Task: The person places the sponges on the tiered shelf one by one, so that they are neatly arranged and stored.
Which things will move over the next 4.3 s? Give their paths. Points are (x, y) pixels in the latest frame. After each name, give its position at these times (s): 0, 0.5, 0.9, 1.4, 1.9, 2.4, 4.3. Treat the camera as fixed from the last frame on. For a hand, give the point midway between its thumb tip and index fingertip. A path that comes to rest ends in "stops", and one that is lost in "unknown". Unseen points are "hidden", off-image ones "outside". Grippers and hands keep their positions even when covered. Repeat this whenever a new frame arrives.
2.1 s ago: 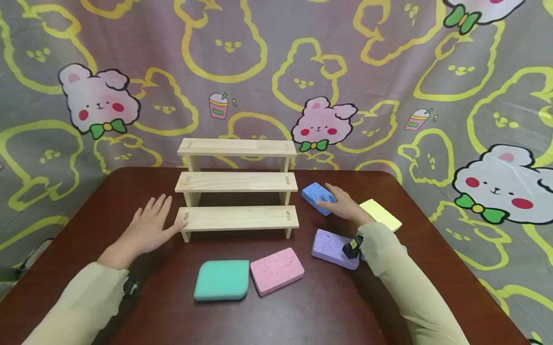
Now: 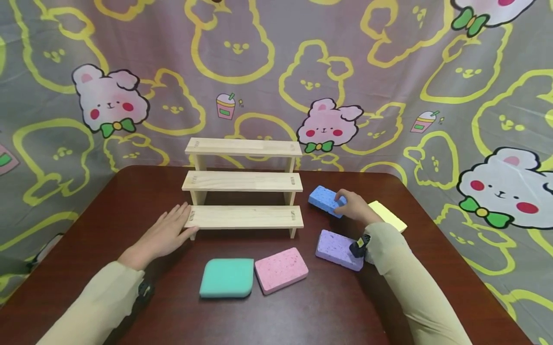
blue sponge: (327, 200) (335, 185) (337, 171) (325, 150) (297, 143) (270, 143) (224, 142)
right hand: (335, 206) (344, 191) (347, 175) (336, 156) (308, 148) (280, 149) (235, 144)

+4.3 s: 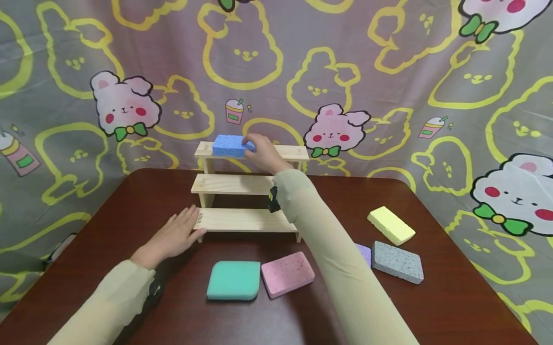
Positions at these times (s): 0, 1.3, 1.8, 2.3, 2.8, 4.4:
right hand: (243, 148) (242, 150) (254, 151) (268, 162) (293, 169) (379, 196)

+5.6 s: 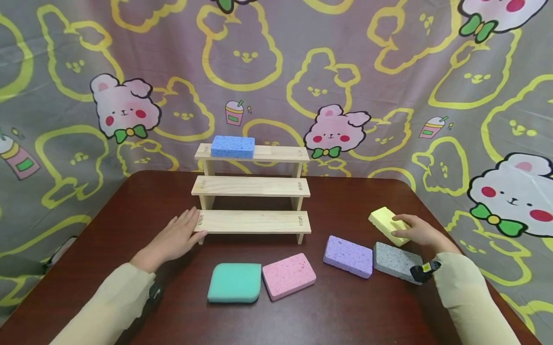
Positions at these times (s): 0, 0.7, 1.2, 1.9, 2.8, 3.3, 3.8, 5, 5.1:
yellow sponge: (391, 226) (391, 225) (396, 226) (388, 204) (349, 180) (329, 169) (306, 161) (281, 153) (281, 153)
right hand: (393, 228) (393, 232) (400, 230) (394, 207) (357, 185) (336, 174) (313, 166) (287, 156) (286, 155)

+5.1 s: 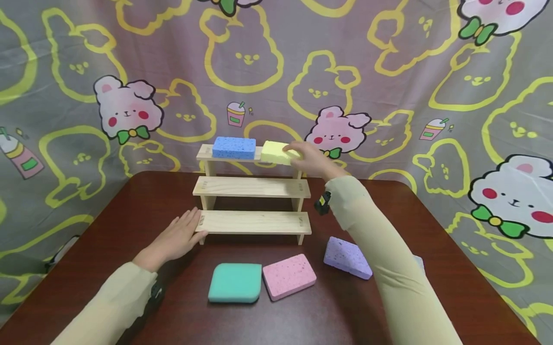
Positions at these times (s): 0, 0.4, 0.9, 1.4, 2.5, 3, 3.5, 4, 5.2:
right hand: (287, 155) (285, 153) (285, 152) (285, 153) (304, 155) (318, 181) (335, 211) (341, 242) (349, 260)

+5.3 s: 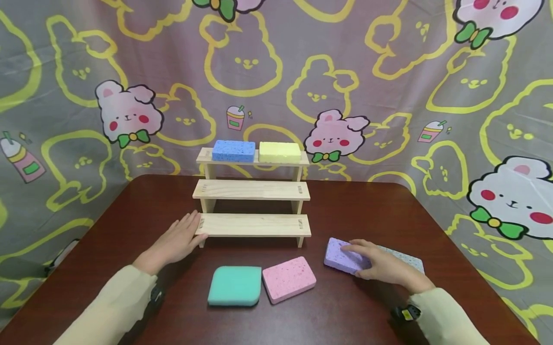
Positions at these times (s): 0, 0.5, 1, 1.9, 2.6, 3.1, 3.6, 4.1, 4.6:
purple sponge: (348, 258) (348, 247) (343, 234) (306, 218) (280, 211) (262, 205) (247, 198) (239, 191) (234, 188)
right hand: (348, 262) (348, 252) (345, 240) (308, 226) (280, 216) (264, 211) (248, 202) (240, 196) (233, 193)

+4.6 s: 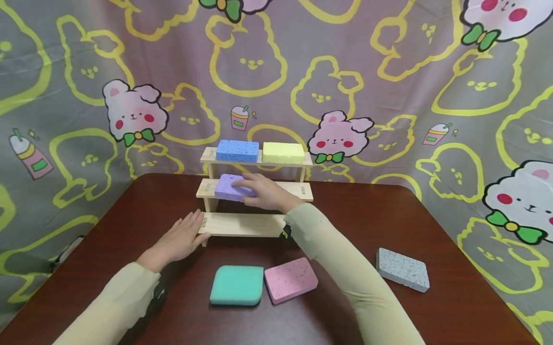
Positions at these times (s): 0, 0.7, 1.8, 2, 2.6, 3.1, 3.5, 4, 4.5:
right hand: (236, 193) (233, 191) (233, 190) (237, 190) (249, 195) (266, 196) (282, 196) (307, 198) (333, 202)

